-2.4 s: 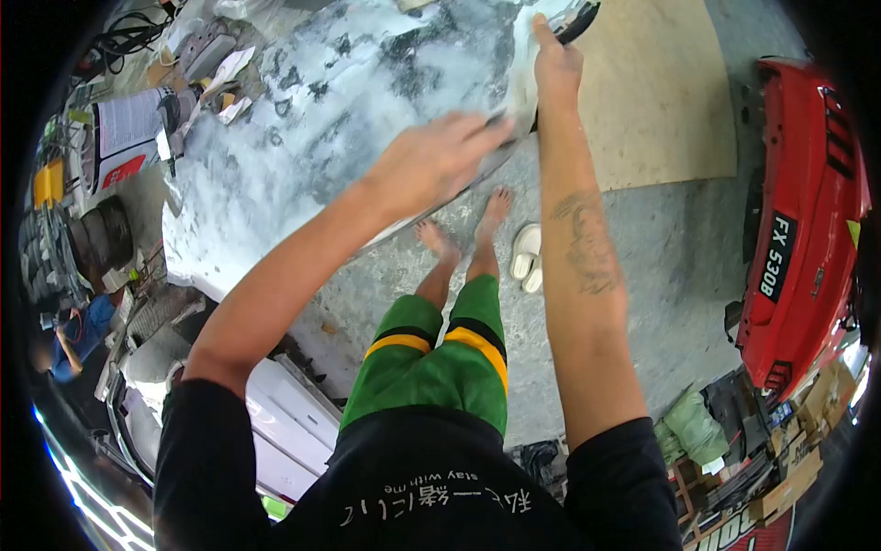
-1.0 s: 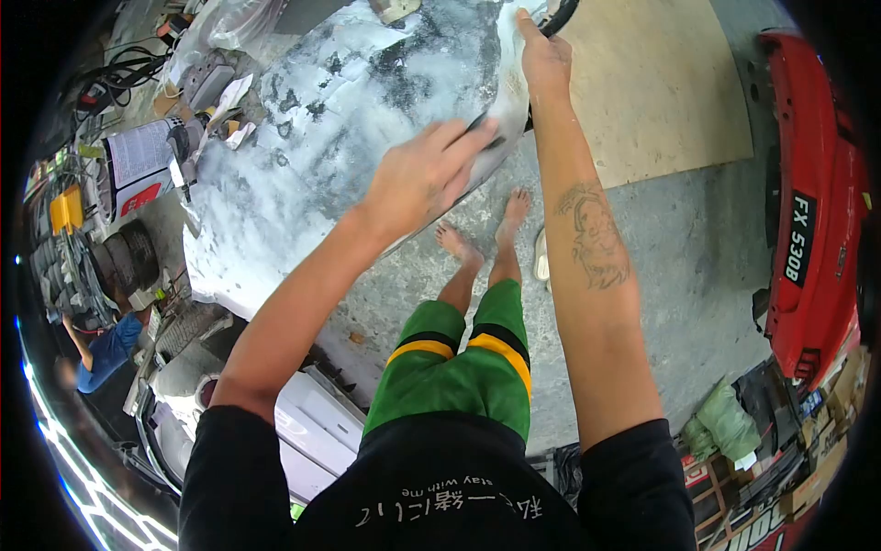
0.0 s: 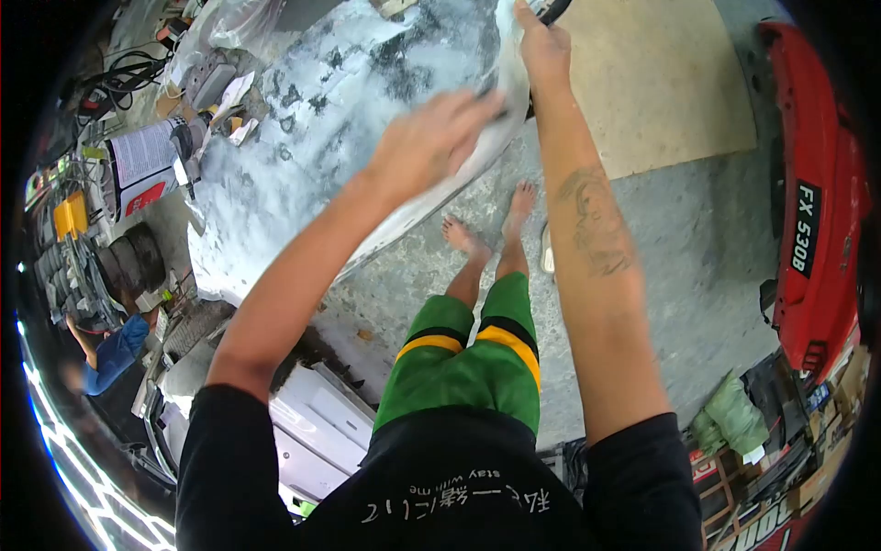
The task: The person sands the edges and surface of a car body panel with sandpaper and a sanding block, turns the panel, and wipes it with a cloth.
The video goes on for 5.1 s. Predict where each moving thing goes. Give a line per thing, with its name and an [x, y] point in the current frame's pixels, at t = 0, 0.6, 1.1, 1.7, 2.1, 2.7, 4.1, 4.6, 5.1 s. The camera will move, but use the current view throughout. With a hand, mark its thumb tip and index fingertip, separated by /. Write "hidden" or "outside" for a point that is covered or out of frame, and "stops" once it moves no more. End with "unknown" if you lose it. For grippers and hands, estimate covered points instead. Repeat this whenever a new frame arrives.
white and grey mottled car body panel: [344, 131] [343, 133] [343, 133] [339, 132] [341, 130] [344, 134] [355, 133] [361, 141] [356, 134]
sanding block wrapped in sandpaper: [485, 105] [473, 103] [475, 87] [491, 89] [457, 147] [465, 144] [484, 102] [467, 142] [488, 79]
left hand: [472, 129]/[505, 90] [456, 134]/[487, 97] [466, 118]/[491, 73] [468, 126]/[506, 84] [439, 179]/[475, 142] [454, 177]/[492, 141] [478, 133]/[505, 87] [465, 157]/[488, 116] [484, 113]/[508, 70]
right hand: [517, 12]/[514, 28] [520, 13]/[516, 26] [524, 7]/[514, 25] [521, 9]/[516, 24] [521, 9]/[519, 26] [522, 8]/[517, 25] outside/[514, 9] stops

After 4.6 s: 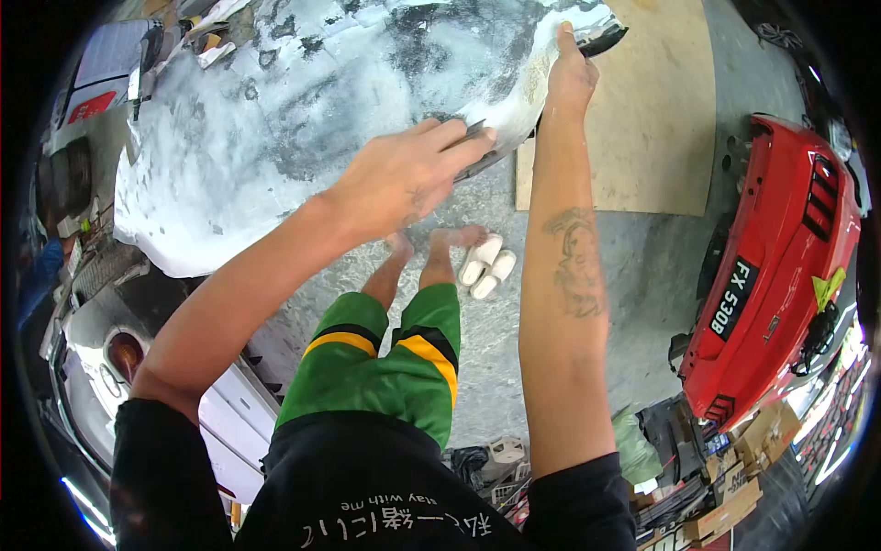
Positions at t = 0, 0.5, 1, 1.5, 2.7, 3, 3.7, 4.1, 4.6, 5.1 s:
white and grey mottled car body panel: [328, 103] [325, 94] [330, 96] [317, 107] [307, 90] stops
sanding block wrapped in sandpaper: [468, 142] [517, 86] [487, 120] [373, 94] [181, 247] [351, 416] [276, 444] [193, 399] [179, 407] [169, 416]
left hand: [458, 157]/[503, 123] [496, 118]/[543, 86] [475, 143]/[518, 107] [382, 114]/[378, 57] [185, 267]/[181, 199] [364, 436]/[374, 395] [272, 448]/[278, 401] [179, 408]/[186, 360] [170, 404]/[173, 360] [151, 425]/[157, 380]
right hand: [566, 20]/[556, 26] [565, 21]/[550, 31] [594, 27]/[553, 36] [597, 28]/[548, 28] [417, 401]/[415, 393] [419, 444]/[423, 429] [267, 472]/[295, 448] [206, 423]/[222, 409] [190, 432]/[201, 434] [193, 439]/[205, 442]

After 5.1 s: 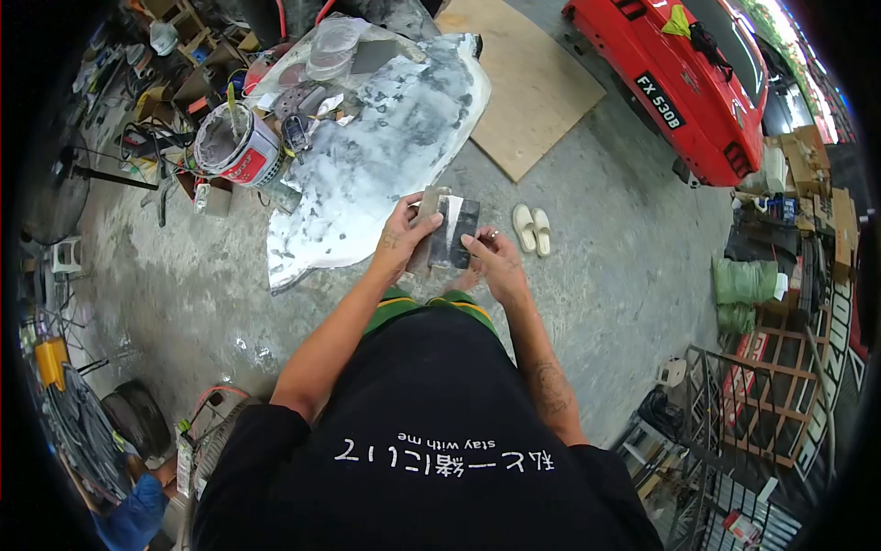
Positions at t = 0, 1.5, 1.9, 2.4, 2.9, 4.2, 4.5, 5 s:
white and grey mottled car body panel: [374, 158] [374, 158] [374, 158] [374, 158] [374, 158] [396, 185] [388, 175] [389, 174]
sanding block wrapped in sandpaper: [442, 231] [443, 253] [447, 239] [503, 172] [443, 150] [363, 190] [369, 188] [357, 191]
left hand: [438, 211]/[430, 193] [439, 235]/[439, 219] [449, 223]/[450, 212] [510, 173]/[500, 150] [449, 154]/[431, 140] [369, 184]/[346, 185] [378, 183]/[350, 184] [367, 191]/[344, 185]
right hand: [467, 237]/[476, 238] [467, 238]/[467, 215] [475, 220]/[474, 206] [515, 167]/[510, 166] [472, 131]/[465, 143] [466, 148]/[460, 152] [452, 150]/[447, 155] [456, 148]/[451, 153]

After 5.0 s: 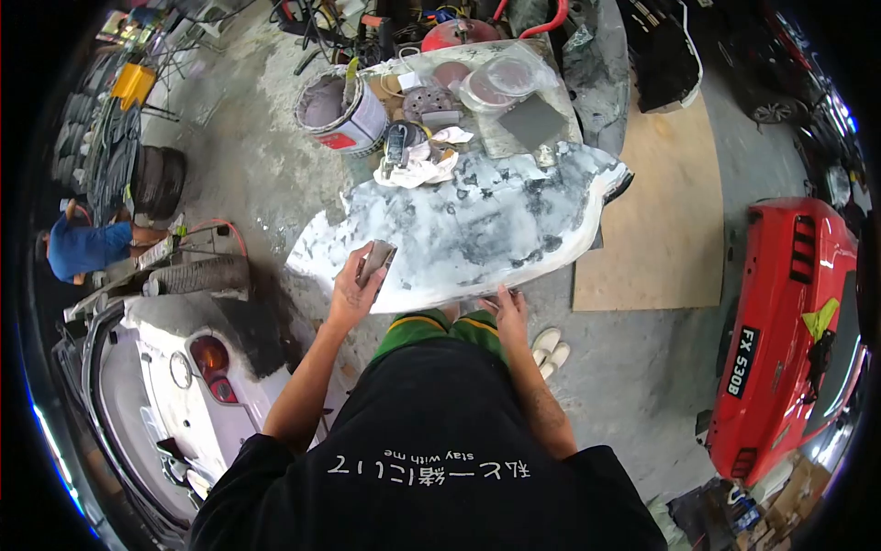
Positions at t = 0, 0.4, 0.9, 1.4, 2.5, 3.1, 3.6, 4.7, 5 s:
white and grey mottled car body panel: [461, 230] [471, 244] [469, 202] [455, 206] [461, 182] [452, 192] [446, 190] stops
sanding block wrapped in sandpaper: [376, 262] [379, 227] [405, 249] [529, 226] [564, 208] [534, 234] [574, 199] [567, 194] [546, 215]
left hand: [381, 269]/[372, 245] [384, 234]/[376, 209] [410, 256]/[401, 232] [530, 237]/[541, 213] [555, 222]/[577, 210] [530, 240]/[552, 228] [557, 216]/[582, 205] [551, 213]/[575, 202] [532, 226]/[557, 214]
right hand: [505, 283]/[500, 280] [502, 302]/[499, 297] [538, 237]/[527, 242] [583, 166]/[591, 173] [593, 170]/[591, 169] stops

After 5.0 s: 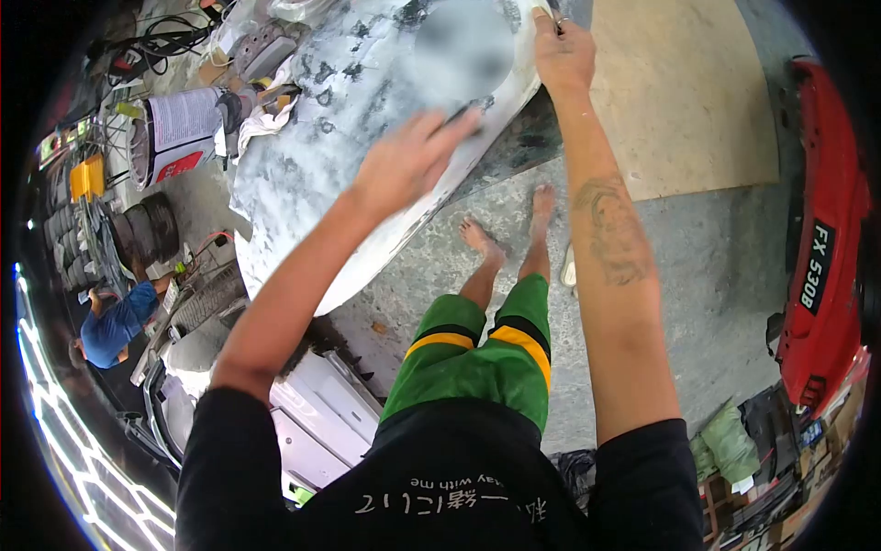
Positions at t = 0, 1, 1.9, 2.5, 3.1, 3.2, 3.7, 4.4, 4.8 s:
sanding block wrapped in sandpaper: [458, 121] [442, 145] [461, 128] [446, 161] [501, 68] [461, 137] [499, 65] [494, 88] [494, 78]
left hand: [443, 149]/[476, 113] [441, 160]/[469, 124] [462, 139]/[495, 103] [440, 182]/[475, 142] [494, 107]/[523, 61] [457, 159]/[484, 116] [499, 93]/[521, 51] [486, 111]/[519, 64] [494, 108]/[521, 61]
right hand: [543, 12]/[542, 17] [535, 11]/[543, 11] [539, 6]/[547, 8] [542, 2]/[548, 27] [547, 4]/[546, 38] outside/[547, 32] outside outside outside

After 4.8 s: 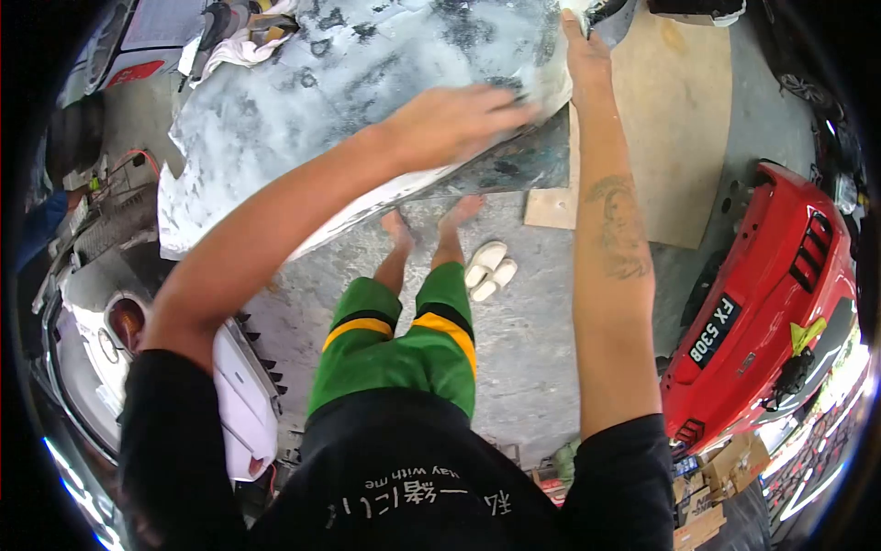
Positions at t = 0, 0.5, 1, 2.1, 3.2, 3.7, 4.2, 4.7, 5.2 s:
sanding block wrapped in sandpaper: [511, 106] [465, 136] [403, 175] [421, 166] [424, 166] [460, 143] [538, 93] [480, 130] [443, 158]
left hand: [494, 131]/[546, 105] [446, 162]/[493, 135] [383, 197]/[430, 172] [415, 185]/[461, 154] [416, 181]/[464, 153] [439, 165]/[491, 141] [508, 126]/[558, 105] [459, 153]/[504, 127] [423, 181]/[472, 159]
right hand: [569, 24]/[579, 39] [567, 23]/[579, 36] [574, 16]/[572, 26] [568, 20]/[576, 32] [568, 19]/[571, 30] [568, 17]/[575, 28] [563, 22]/[568, 30] [569, 17]/[569, 22] [570, 20]/[581, 36]

